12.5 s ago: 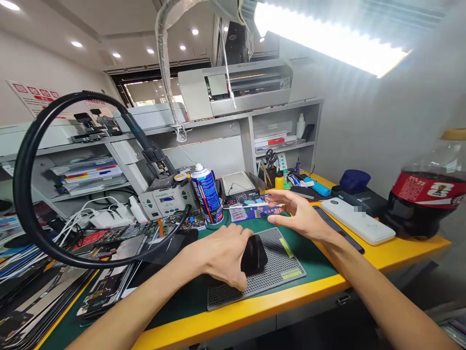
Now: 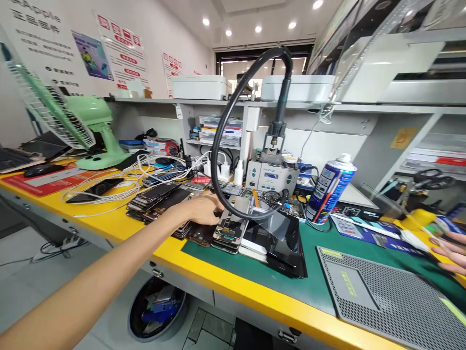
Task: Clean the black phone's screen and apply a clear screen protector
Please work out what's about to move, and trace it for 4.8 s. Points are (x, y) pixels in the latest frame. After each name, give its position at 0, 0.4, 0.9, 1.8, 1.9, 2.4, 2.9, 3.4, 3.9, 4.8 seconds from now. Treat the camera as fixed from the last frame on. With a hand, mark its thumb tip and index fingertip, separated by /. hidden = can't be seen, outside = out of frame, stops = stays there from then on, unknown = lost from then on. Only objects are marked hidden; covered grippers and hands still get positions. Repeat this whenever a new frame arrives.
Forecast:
black-edged glass screen protector: hidden hidden (426, 260) (439, 276) (438, 275) (447, 265) (356, 228) (338, 231) (340, 232) (337, 236)
clear plastic backing film: (272, 225) (272, 225) (272, 225) (295, 244) (303, 243) (315, 244) (305, 215) (306, 221) (311, 222) (312, 231)
left hand: (223, 220)/(224, 213) (223, 216)/(224, 218) (234, 216)/(230, 219) (284, 235)/(301, 235) (304, 262)/(346, 262) (346, 242)/(316, 221) (318, 229)/(318, 217) (324, 232)/(311, 214) (329, 237)/(319, 216) (327, 231)/(325, 227)

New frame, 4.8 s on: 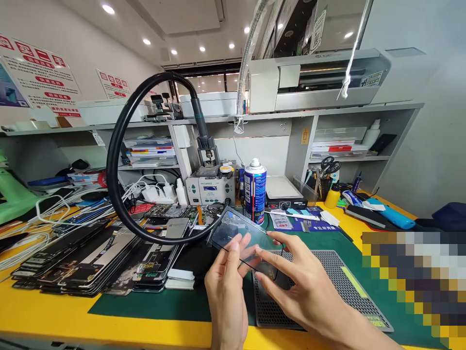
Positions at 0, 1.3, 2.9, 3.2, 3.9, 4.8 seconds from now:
black-edged glass screen protector: (246, 243) (255, 255) (264, 267) (269, 270) (271, 269) (291, 311)
clear plastic backing film: (239, 239) (251, 253) (259, 266) (262, 268) (268, 268) hidden
left hand: (234, 241)/(241, 235) (256, 260)/(257, 265) unknown
right hand: (266, 270)/(257, 252) (269, 269)/(284, 288) (279, 271)/(282, 272) (280, 278)/(274, 275) (282, 250)/(282, 273) (274, 261)/(281, 282)

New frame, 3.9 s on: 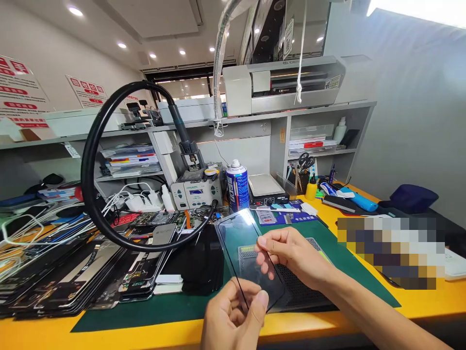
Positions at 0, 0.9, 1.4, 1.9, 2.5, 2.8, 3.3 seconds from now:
black-edged glass screen protector: (250, 261) (266, 294) (265, 303) (258, 297) (260, 307) (263, 311) (283, 257)
right hand: (257, 241)/(260, 262) (251, 252)/(259, 271) (253, 261)/(257, 265) (259, 270)/(263, 280) (257, 280)/(266, 289) (258, 279)/(267, 288) (279, 231)/(284, 237)

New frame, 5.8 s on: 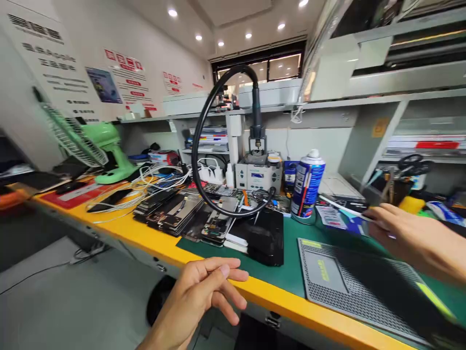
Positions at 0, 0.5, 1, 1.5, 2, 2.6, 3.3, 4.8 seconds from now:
white toothbrush: hidden (166, 304) (114, 320) (97, 329) (111, 313) (136, 294) outside (115, 334)
left hand: (233, 264)/(242, 264) (138, 299)/(149, 301) (75, 335)/(101, 316) (78, 326)/(105, 314) (69, 329)/(101, 307) (55, 339)/(91, 317) (58, 344)/(96, 315) (78, 346)/outside

